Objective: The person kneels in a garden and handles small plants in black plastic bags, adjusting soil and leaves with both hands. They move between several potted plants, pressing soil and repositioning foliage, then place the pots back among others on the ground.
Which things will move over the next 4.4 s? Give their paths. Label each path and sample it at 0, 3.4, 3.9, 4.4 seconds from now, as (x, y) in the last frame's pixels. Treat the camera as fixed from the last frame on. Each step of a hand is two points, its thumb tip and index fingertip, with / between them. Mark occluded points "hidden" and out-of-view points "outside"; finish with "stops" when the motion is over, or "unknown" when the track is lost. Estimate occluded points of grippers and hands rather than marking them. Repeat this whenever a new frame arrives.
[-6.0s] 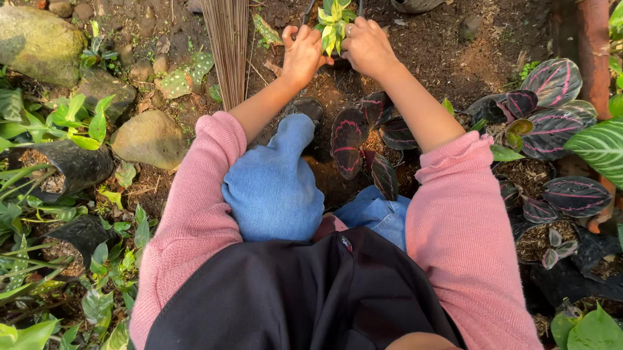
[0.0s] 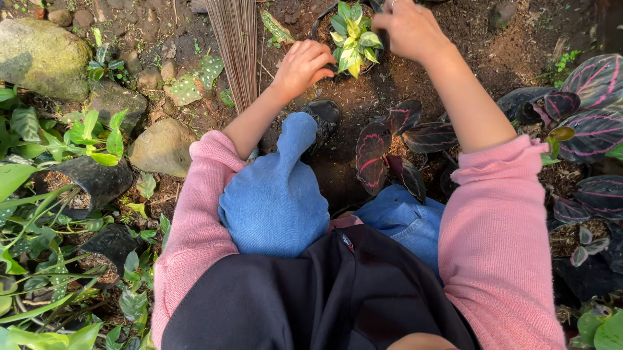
variegated green-yellow plant in black bag: (350, 41) (359, 53) (359, 43) (360, 43)
right hand: (385, 29)/(371, 19) (378, 17)/(375, 7) (387, 18)/(402, 18) (400, 30)/(401, 16)

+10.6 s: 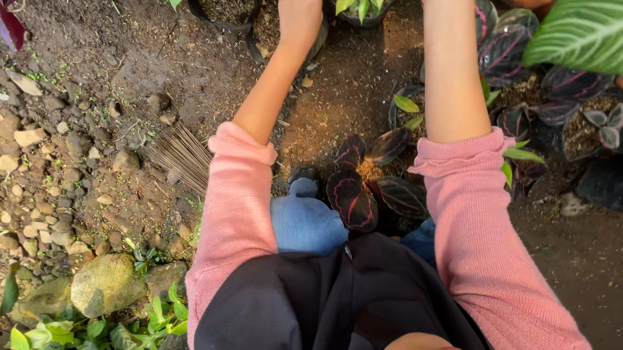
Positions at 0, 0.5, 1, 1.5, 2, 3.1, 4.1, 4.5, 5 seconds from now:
black plastic bag of soil: (277, 37) (277, 37) (277, 37) (271, 46) (232, 116) (224, 118) (213, 126) (221, 123) (225, 126)

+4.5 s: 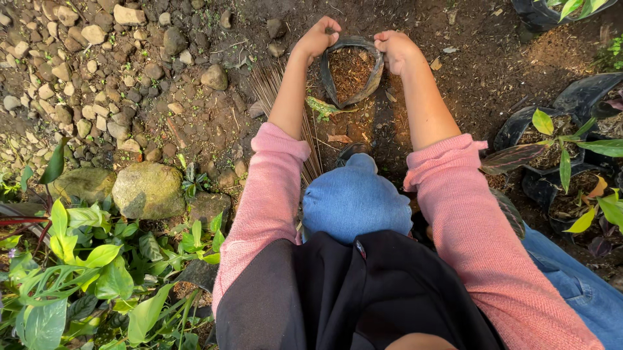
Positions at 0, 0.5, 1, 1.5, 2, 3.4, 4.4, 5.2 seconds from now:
black plastic bag of soil: (350, 71) (357, 76) (355, 73) (353, 79) (354, 80) (388, 55) (389, 60) (393, 67)
left hand: (353, 25)/(354, 20) (376, 44)/(380, 32) (370, 37)/(371, 31) (337, 51)/(339, 49) (364, 50)/(366, 43) (389, 15)/(393, 11) (422, 15)/(420, 19) (437, 28)/(433, 33)
right hand: (363, 34)/(359, 27) (371, 25)/(374, 20) (374, 65)/(379, 63) (374, 45)/(368, 45) (375, 67)/(389, 57) (419, 35)/(406, 36) (422, 48)/(413, 45) (435, 34)/(427, 30)

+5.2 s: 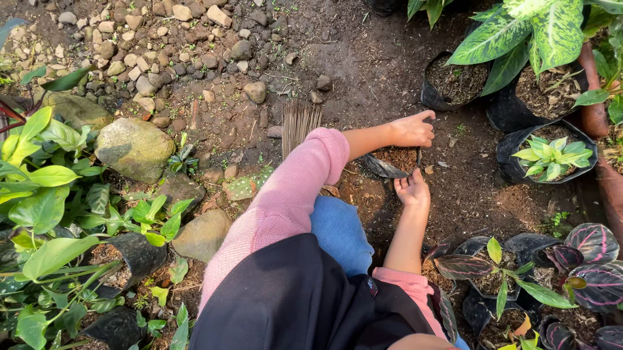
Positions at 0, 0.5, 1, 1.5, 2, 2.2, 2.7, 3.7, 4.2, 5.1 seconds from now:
black plastic bag of soil: (392, 158) (394, 159) (396, 158) (391, 159) (390, 161) (390, 161) (393, 162) (422, 141) (392, 200) (349, 287)
left hand: (434, 147)/(430, 149) (434, 149)/(431, 150) (382, 143)/(378, 140) (380, 161)/(370, 167) (375, 175)/(372, 168) (371, 175)/(372, 165) (373, 150)/(370, 149) (400, 124)/(393, 125) unknown
right hand: (430, 154)/(426, 148) (431, 148)/(426, 142) (426, 174)/(426, 175) (395, 173)/(402, 179) (386, 177)/(387, 176) (386, 180)/(393, 173) (409, 169)/(410, 167) (450, 154)/(456, 147) unknown

